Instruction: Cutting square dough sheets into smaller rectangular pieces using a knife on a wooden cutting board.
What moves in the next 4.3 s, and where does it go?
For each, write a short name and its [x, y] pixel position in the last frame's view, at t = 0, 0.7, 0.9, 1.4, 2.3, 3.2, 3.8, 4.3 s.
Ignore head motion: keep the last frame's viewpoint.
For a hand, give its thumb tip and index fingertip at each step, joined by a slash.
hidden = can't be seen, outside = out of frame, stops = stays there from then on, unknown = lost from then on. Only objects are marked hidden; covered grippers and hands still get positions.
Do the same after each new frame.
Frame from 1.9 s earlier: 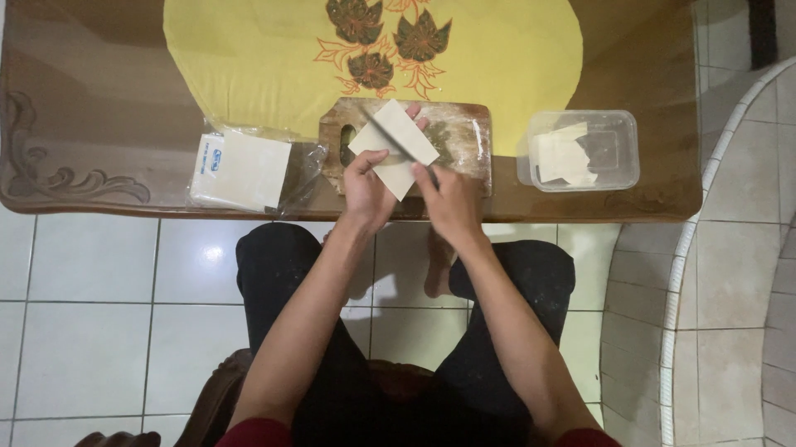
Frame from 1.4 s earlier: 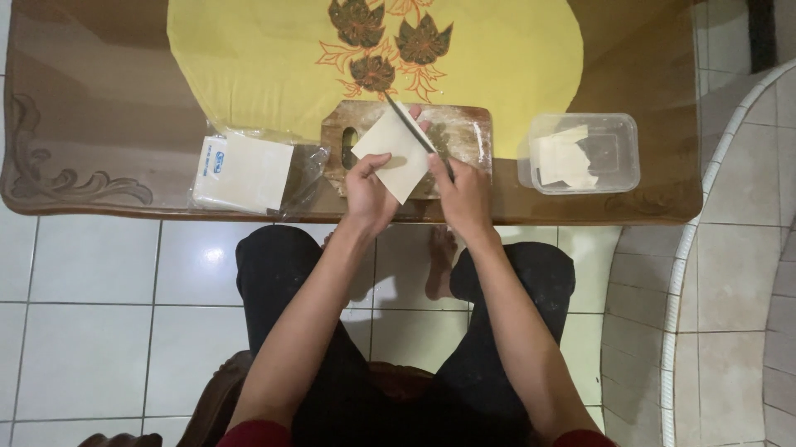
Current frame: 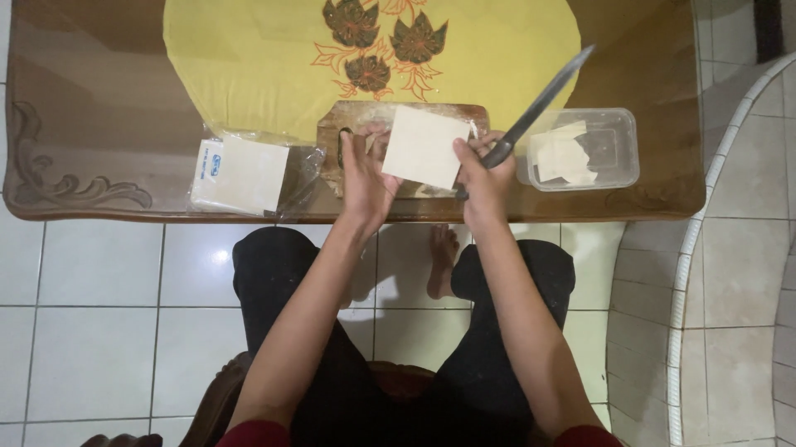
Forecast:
dark-handled kitchen knife: [525, 122] [520, 119] [519, 118] [519, 119] [515, 117] [520, 114] [517, 104] [475, 149]
square pale dough sheets: [425, 148] [426, 149] [424, 149] [425, 149] [422, 148] [423, 158] [419, 169] [397, 152]
left hand: [340, 131]/[377, 132] [381, 139]/[393, 142] [376, 136]/[391, 138] [377, 138]/[390, 139] [379, 138]/[393, 136] [379, 130]/[420, 131] [428, 179]/[425, 156] [396, 163]/[400, 139]
right hand: [459, 143]/[483, 143] [456, 143]/[481, 137] [454, 143]/[480, 138] [454, 144]/[480, 139] [450, 143]/[477, 139] [455, 142]/[481, 134] [445, 147]/[478, 121] [451, 151]/[460, 147]

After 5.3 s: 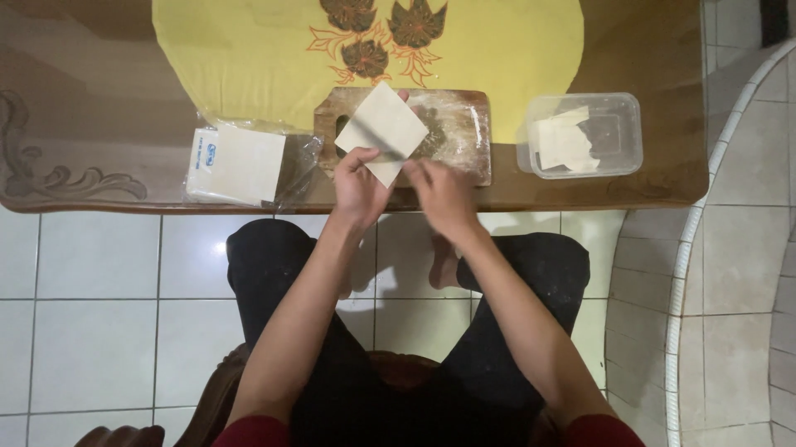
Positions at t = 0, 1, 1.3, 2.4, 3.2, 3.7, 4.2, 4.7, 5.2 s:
dark-handled kitchen knife: [396, 154] [446, 140] [491, 144] [492, 165] [435, 180] [392, 176] [440, 156] [395, 168] [469, 161]
square pale dough sheets: [382, 133] [351, 134] [335, 132] [343, 131] [339, 127] [332, 126] [315, 127] [322, 128] [312, 128]
left hand: [380, 130]/[399, 101] [345, 136]/[348, 109] [332, 119]/[329, 95] [337, 121]/[336, 98] [329, 114]/[332, 97] [318, 118]/[322, 95] [298, 118]/[301, 94] [305, 126]/[309, 103] [294, 119]/[300, 94]
right hand: [407, 160]/[408, 183] [462, 153]/[450, 174] [498, 163]/[503, 143] [496, 177]/[497, 150] [432, 200]/[438, 164] [387, 193]/[391, 162] [435, 164]/[444, 131] [391, 184]/[392, 155] [463, 170]/[470, 140]

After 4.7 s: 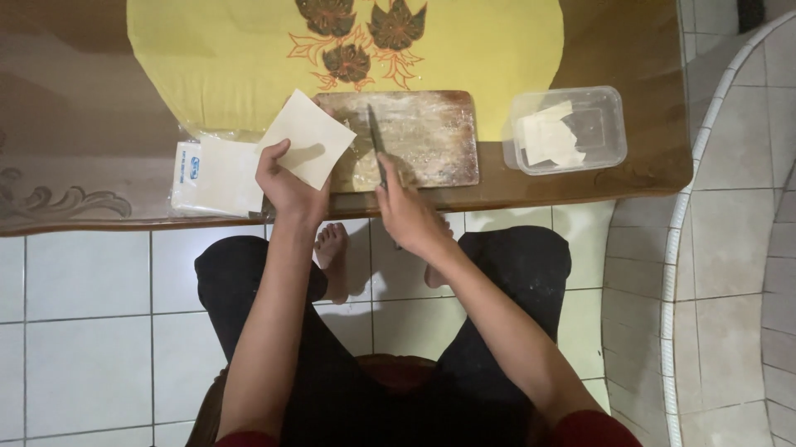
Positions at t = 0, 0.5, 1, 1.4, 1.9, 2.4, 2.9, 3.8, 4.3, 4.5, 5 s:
dark-handled kitchen knife: [383, 174] [456, 163] [385, 181] [411, 164] [445, 175] [392, 187] [449, 166] [436, 167] [447, 162] [464, 158] [393, 183]
right hand: [380, 190]/[379, 161] [450, 172]/[456, 142] [380, 196]/[381, 165] [408, 173]/[412, 144] [445, 183]/[448, 154] [394, 200]/[391, 175] [445, 167]/[450, 141] [428, 174]/[431, 144] [443, 167]/[448, 138] [459, 160]/[463, 131] [390, 187]/[383, 163]

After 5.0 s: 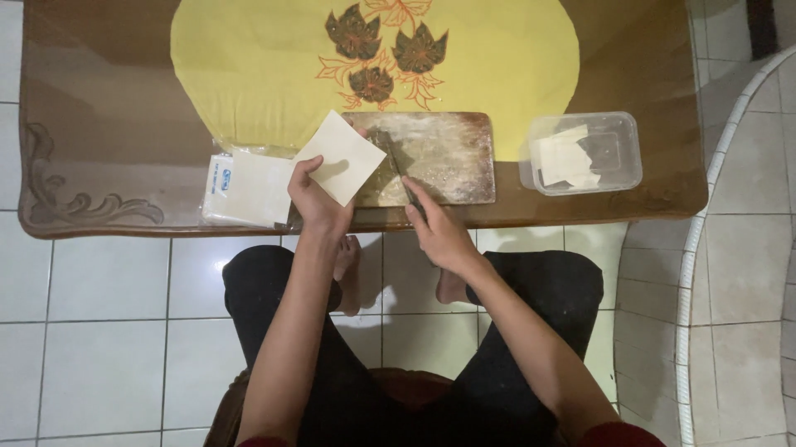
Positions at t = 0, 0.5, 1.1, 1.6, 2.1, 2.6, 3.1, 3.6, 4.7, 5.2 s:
dark-handled kitchen knife: [413, 199] [414, 194] [461, 196] [499, 207] [495, 193] [476, 196] [464, 202] [447, 215] [395, 210] [429, 191]
right hand: [411, 203]/[403, 179] [409, 198]/[406, 173] [466, 198]/[461, 170] [499, 223]/[503, 193] [494, 207]/[499, 179] [479, 203]/[475, 172] [469, 216]/[462, 182] [456, 232]/[449, 200] [393, 223]/[395, 189] [426, 206]/[431, 179]

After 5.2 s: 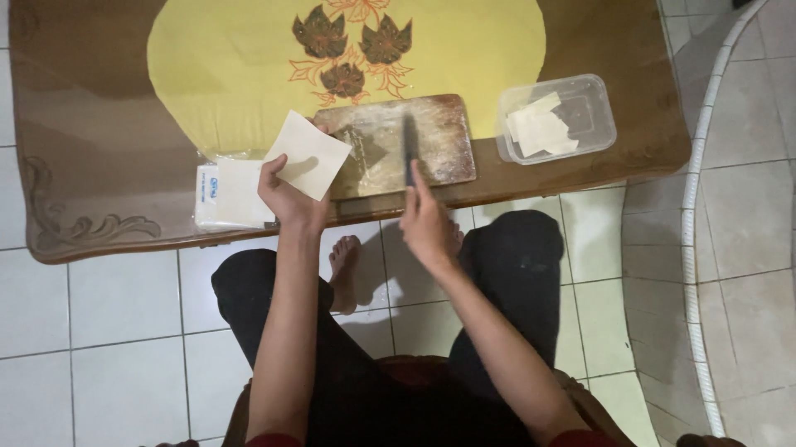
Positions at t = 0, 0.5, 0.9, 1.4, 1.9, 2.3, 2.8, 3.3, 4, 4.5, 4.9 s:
dark-handled kitchen knife: [410, 176] [396, 197] [369, 199] [366, 192] [384, 209] [365, 213] [369, 208] [353, 209] [363, 200] [384, 206] [378, 213]
left hand: [289, 148]/[291, 125] [293, 145]/[297, 124] [290, 145]/[296, 122] [285, 145]/[285, 125] [279, 148]/[280, 127] [283, 149]/[284, 126] [278, 152]/[280, 128] [276, 148]/[279, 125] [273, 151]/[273, 128] [277, 149]/[278, 130] [279, 151]/[281, 134]
right hand: [409, 191]/[412, 164] [394, 215]/[396, 183] [366, 217]/[373, 181] [366, 204]/[372, 172] [381, 227]/[388, 192] [361, 227]/[374, 192] [364, 221]/[380, 186] [344, 227]/[363, 186] [358, 212]/[376, 178] [377, 222]/[388, 183] [374, 227]/[379, 188]

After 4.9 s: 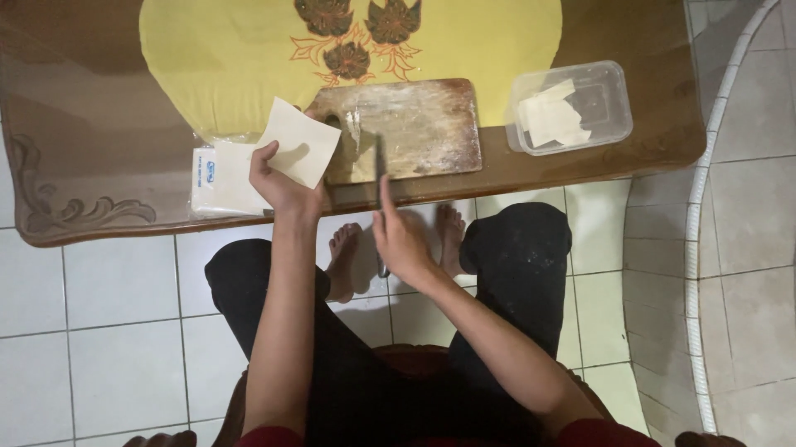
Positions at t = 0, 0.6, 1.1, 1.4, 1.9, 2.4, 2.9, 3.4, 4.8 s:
dark-handled kitchen knife: [381, 202] [389, 210] [454, 175] [457, 176] [443, 184] [420, 173] [423, 172] [422, 172] [416, 170]
square pale dough sheets: [297, 143] [314, 140] [418, 149] [417, 138] [412, 141] stops
left hand: [279, 135]/[280, 117] [295, 126]/[295, 108] [414, 138]/[412, 135] [429, 152]/[418, 100] [409, 151]/[408, 111] [393, 181]/[410, 149] [383, 181]/[408, 150] [397, 175]/[410, 149] [399, 174]/[411, 157]
right hand: [376, 216]/[382, 177] [388, 224]/[390, 183] [454, 187]/[470, 156] [455, 186]/[468, 151] [436, 188]/[444, 156] [406, 194]/[412, 162] [413, 190]/[416, 154] stops

